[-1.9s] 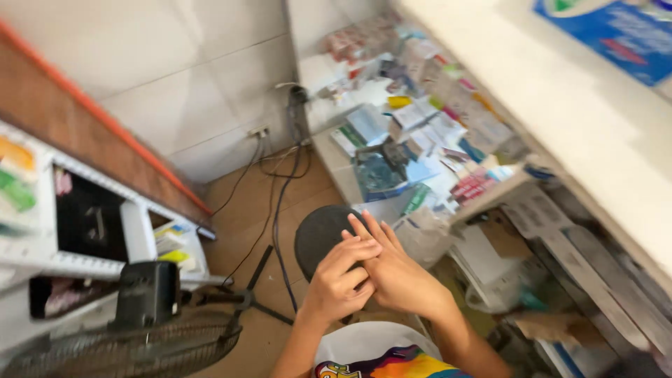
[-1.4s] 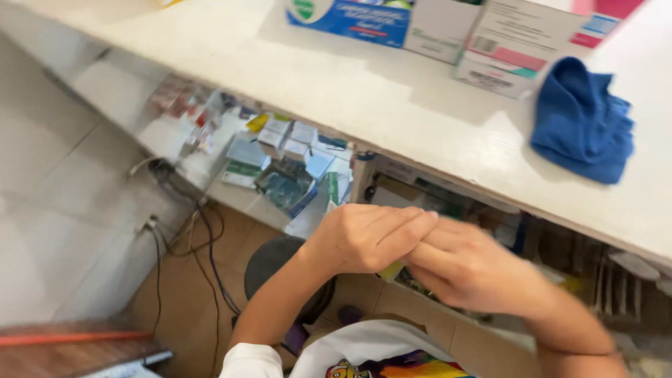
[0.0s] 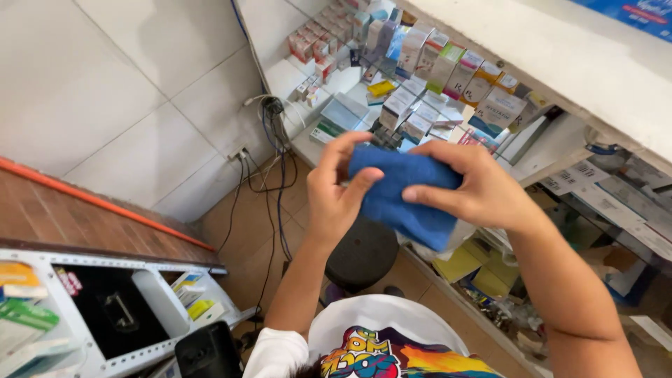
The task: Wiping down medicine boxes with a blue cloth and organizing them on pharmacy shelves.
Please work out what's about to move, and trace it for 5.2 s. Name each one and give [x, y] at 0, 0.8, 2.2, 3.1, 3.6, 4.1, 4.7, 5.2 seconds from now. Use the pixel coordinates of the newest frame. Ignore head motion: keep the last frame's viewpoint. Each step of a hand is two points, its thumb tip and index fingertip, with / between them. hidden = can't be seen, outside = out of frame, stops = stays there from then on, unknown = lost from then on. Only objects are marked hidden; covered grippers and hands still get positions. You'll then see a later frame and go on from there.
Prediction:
blue cloth: [407, 194] [505, 41] outside [421, 192] [436, 152] [420, 195] [440, 175] [460, 181]
yellow and white medicine box: hidden outside [442, 85] [354, 155] [417, 210] [391, 192] [454, 206] [410, 186]
left hand: [380, 170]/[366, 138] outside [416, 68]/[401, 37] [323, 153]/[323, 126] [393, 180]/[403, 163] [350, 186]/[366, 159] [405, 196]/[401, 165] [376, 189]/[385, 162]
right hand: [409, 210]/[403, 178] [503, 99]/[478, 11] [438, 42]/outside [436, 212]/[395, 205] [442, 175]/[429, 142] [446, 225]/[410, 200] [457, 194]/[428, 182] [447, 217]/[422, 211]

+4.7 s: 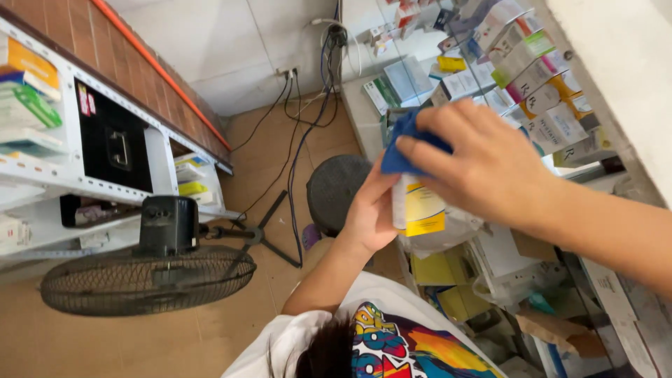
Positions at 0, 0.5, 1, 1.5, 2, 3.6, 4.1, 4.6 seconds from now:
blue cloth: [410, 145] [430, 171] [410, 144] [381, 138] [370, 77] outside outside outside
yellow and white medicine box: [419, 197] [392, 162] [409, 195] [376, 191] [318, 116] [315, 153] stops
left hand: [384, 167]/[399, 139] [365, 149]/[387, 130] [381, 153]/[403, 148] [347, 151]/[380, 147] [293, 95]/[298, 78] outside outside outside
right hand: [422, 183]/[400, 152] [406, 203]/[387, 185] [416, 170]/[387, 149] [387, 175]/[358, 145] [392, 88]/[372, 69] outside outside outside

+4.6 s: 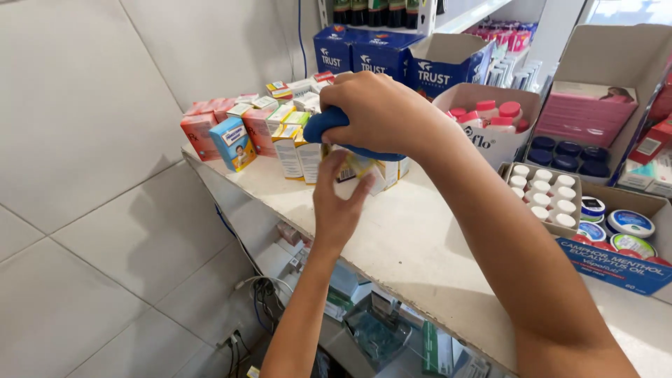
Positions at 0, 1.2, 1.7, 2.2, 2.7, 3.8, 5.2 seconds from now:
blue cloth: [336, 128] outside outside outside outside outside outside
yellow and white medicine box: [362, 170] outside outside outside outside outside [251, 377]
left hand: [374, 178]/[350, 153] outside outside outside outside outside outside/[234, 367]
right hand: [325, 141]/[328, 111] outside outside outside outside outside outside/[258, 368]

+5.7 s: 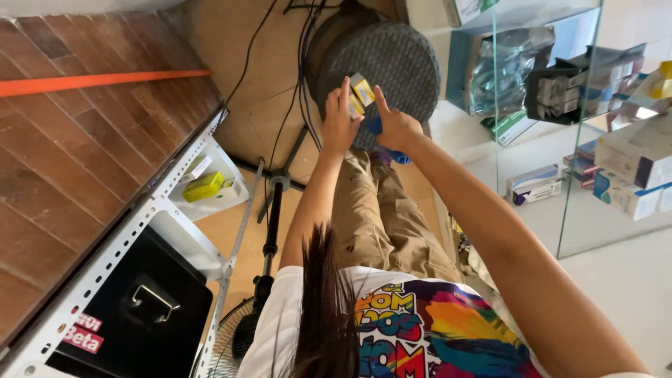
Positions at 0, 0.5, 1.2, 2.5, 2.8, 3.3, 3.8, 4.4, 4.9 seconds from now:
blue cloth: [386, 142] [381, 140] [416, 169] hidden hidden hidden [391, 302] [436, 245] [426, 276]
yellow and white medicine box: [362, 90] [357, 88] [359, 146] stops
yellow and white medicine box: [353, 106] [350, 97] [344, 153] stops
yellow and white medicine box: hidden hidden hidden hidden hidden hidden [371, 173] [419, 167] [410, 186]
left hand: [360, 118]/[344, 78] [357, 116]/[348, 87] [347, 137]/[328, 106] unknown
right hand: [380, 141]/[380, 86] [376, 141]/[374, 87] [403, 164]/[409, 142] unknown

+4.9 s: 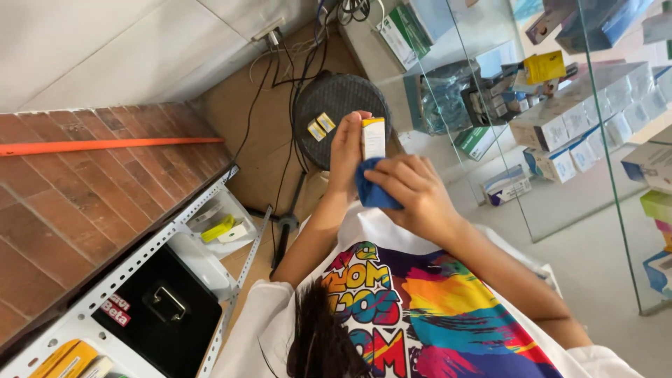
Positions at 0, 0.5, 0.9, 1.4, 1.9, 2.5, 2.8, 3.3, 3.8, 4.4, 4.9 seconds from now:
blue cloth: [376, 185] [376, 164] [331, 131] [315, 127] [300, 129] [367, 125] [361, 125] [379, 119] [326, 179] [351, 142] [382, 124]
yellow and white medicine box: [373, 142] [342, 121] [318, 140] [313, 144] [314, 139] [290, 111] [323, 132] [290, 164] [297, 152] [273, 123] [345, 86]
left hand: [356, 117]/[370, 119] [316, 98]/[335, 94] [279, 123]/[297, 93] [273, 124]/[285, 85] [266, 119]/[286, 85] [260, 107]/[275, 63] [354, 157]/[313, 100] [294, 191]/[278, 120] [253, 145]/[262, 107] [253, 139]/[245, 123] [356, 95]/[336, 87]
right hand: [383, 196]/[373, 166] [386, 178]/[366, 150] [345, 144]/[314, 124] [329, 147]/[301, 134] [325, 141]/[282, 117] [367, 133]/[347, 100] [391, 133]/[341, 114] [369, 121]/[347, 97] [333, 184]/[305, 168] [363, 155]/[334, 138] [366, 121]/[351, 75]

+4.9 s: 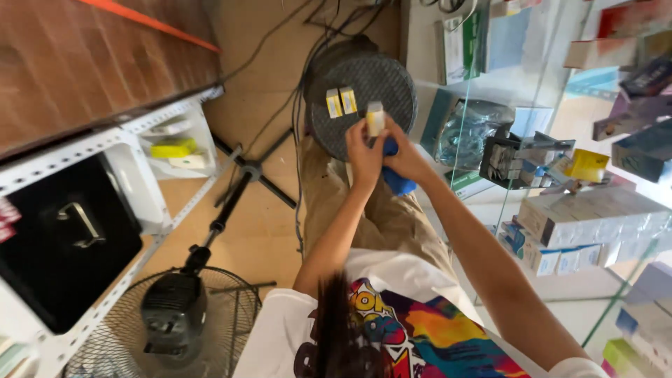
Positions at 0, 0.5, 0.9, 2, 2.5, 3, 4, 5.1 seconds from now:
blue cloth: [397, 168] [395, 132] [380, 127] outside outside outside [392, 245] [390, 249]
yellow and white medicine box: [375, 119] [378, 93] [370, 91] hidden outside hidden hidden hidden
yellow and white medicine box: hidden hidden hidden hidden outside outside [339, 195] [359, 200]
left hand: [382, 131]/[366, 116] [388, 114]/[376, 99] [355, 100]/[347, 83] outside outside outside [308, 186]/[306, 137] [321, 178]/[352, 154]
right hand: [382, 159]/[385, 111] [382, 117]/[388, 93] [375, 122]/[380, 86] outside outside outside [399, 249]/[383, 235] [393, 251]/[377, 240]

